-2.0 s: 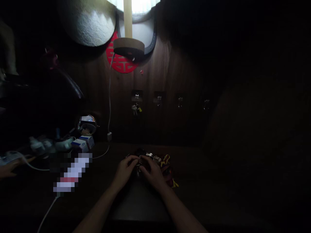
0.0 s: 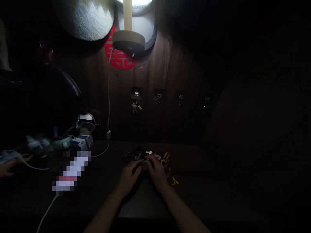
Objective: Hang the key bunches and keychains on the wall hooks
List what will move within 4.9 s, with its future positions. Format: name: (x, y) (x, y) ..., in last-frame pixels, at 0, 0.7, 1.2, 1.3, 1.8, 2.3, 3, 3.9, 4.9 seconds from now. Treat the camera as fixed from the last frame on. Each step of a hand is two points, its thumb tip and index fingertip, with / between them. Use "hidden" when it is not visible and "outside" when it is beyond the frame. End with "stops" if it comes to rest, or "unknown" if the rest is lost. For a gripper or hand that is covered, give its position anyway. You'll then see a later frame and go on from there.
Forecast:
small bunch of metal keys: (144, 164) (144, 167) (146, 165) (146, 164) (148, 162) (149, 156) (139, 105) stops
left hand: (141, 167)/(145, 160) (142, 165)/(142, 172) (140, 162)/(139, 171) (138, 161)/(139, 169) (126, 151)/(129, 158) (117, 150)/(120, 156) (117, 149)/(120, 155) (117, 149)/(119, 154) (118, 152)/(120, 157)
right hand: (147, 161)/(144, 158) (148, 159)/(145, 161) (142, 169)/(138, 166) (143, 168)/(139, 167) (149, 160)/(149, 162) (150, 147)/(152, 150) (141, 101)/(139, 100) (139, 111)/(139, 102) (160, 157)/(155, 155)

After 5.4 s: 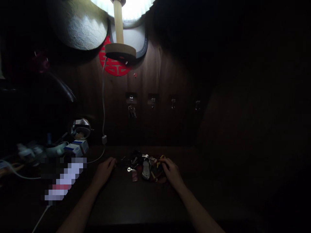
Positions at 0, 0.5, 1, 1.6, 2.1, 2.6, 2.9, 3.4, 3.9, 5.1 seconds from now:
keychain with metal clasp and dark blue tag: (121, 162) (121, 162) (121, 162) (121, 162) (120, 167) (128, 172) (142, 169) (147, 172) (166, 166) (173, 117)
left hand: (116, 160)/(117, 164) (116, 163)/(120, 159) (119, 164)/(122, 154) (106, 156)/(109, 154) (120, 166)/(120, 168) (127, 159)/(128, 158) (142, 168)/(144, 167) (144, 169)/(149, 170) (121, 163)/(124, 161) (122, 164)/(124, 165)
right hand: (163, 163)/(158, 161) (164, 163)/(159, 162) (167, 163)/(161, 161) (166, 163)/(160, 162) (165, 164)/(160, 162) (159, 163)/(154, 161) (148, 167)/(144, 164) (145, 173)/(143, 175) (163, 156)/(159, 159) (172, 108)/(171, 111)

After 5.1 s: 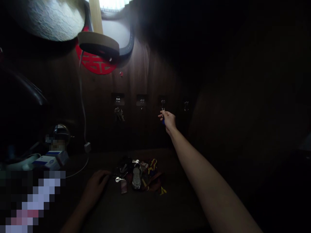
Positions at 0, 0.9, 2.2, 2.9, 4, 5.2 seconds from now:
silver-grey car key fob: (137, 178) (137, 178) (122, 188) (119, 191) hidden hidden
silver key with pink tag: (122, 185) (122, 185) hidden (111, 197) (114, 198) (114, 198)
black car key bunch: (124, 166) (124, 166) hidden (110, 169) (123, 175) hidden
left hand: (109, 175)/(112, 175) (109, 175)/(112, 176) (121, 193)/(119, 166) (109, 178)/(111, 176) (107, 179)/(116, 176) (130, 180)/(132, 178)
right hand: (162, 109)/(161, 113) (160, 136)/(155, 139) (160, 170)/(155, 169) (120, 197)/(113, 186) (139, 181)/(136, 179) (137, 176)/(133, 171)

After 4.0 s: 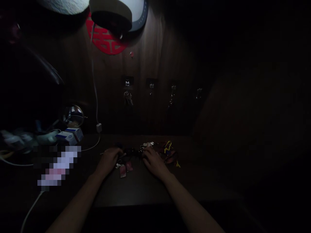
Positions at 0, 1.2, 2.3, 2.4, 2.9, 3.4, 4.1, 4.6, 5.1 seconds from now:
key ring with blue fob: hidden (141, 153) (144, 154) (147, 157) (163, 144) (180, 117) (170, 103) (172, 101) (172, 101)
left hand: (117, 155)/(124, 154) (137, 157)/(139, 156) (124, 149)/(127, 146) (119, 148)/(122, 145) (117, 149)/(120, 147) stops
right hand: (145, 160)/(142, 158) (143, 155)/(140, 151) (144, 154)/(146, 154) (147, 151)/(149, 152) (166, 135)/(168, 136) (177, 111)/(180, 110) (170, 99)/(172, 98) (166, 113)/(169, 112) (151, 142)/(150, 140)

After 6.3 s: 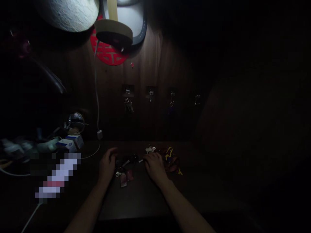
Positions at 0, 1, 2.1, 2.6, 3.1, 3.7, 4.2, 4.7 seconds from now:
black key on a ring: hidden hidden (146, 156) (150, 152) (152, 149) (176, 134) (197, 112) (195, 113)
left hand: (113, 154)/(117, 149) (118, 157)/(120, 157) (127, 158)/(130, 155) (132, 163)/(132, 157) (138, 182)/(141, 168) (121, 161)/(126, 158) (123, 160)/(127, 160) (124, 160)/(127, 159)
right hand: (147, 161)/(141, 159) (146, 160)/(141, 156) (145, 154)/(143, 154) (149, 150)/(152, 152) (151, 149)/(153, 148) (176, 128)/(178, 127) (199, 107)/(201, 107) (194, 111)/(196, 110)

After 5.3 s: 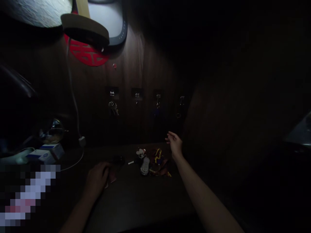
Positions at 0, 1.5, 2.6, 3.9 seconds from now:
keychain with reddish tag: (112, 177) (112, 177) (118, 167) (140, 162)
left hand: (107, 168)/(112, 166) (98, 177)/(101, 167) (114, 161)/(116, 158) (94, 166)/(97, 164)
right hand: (169, 135)/(169, 132) (125, 175)/(119, 171) (128, 165)/(123, 163) (142, 153)/(141, 152)

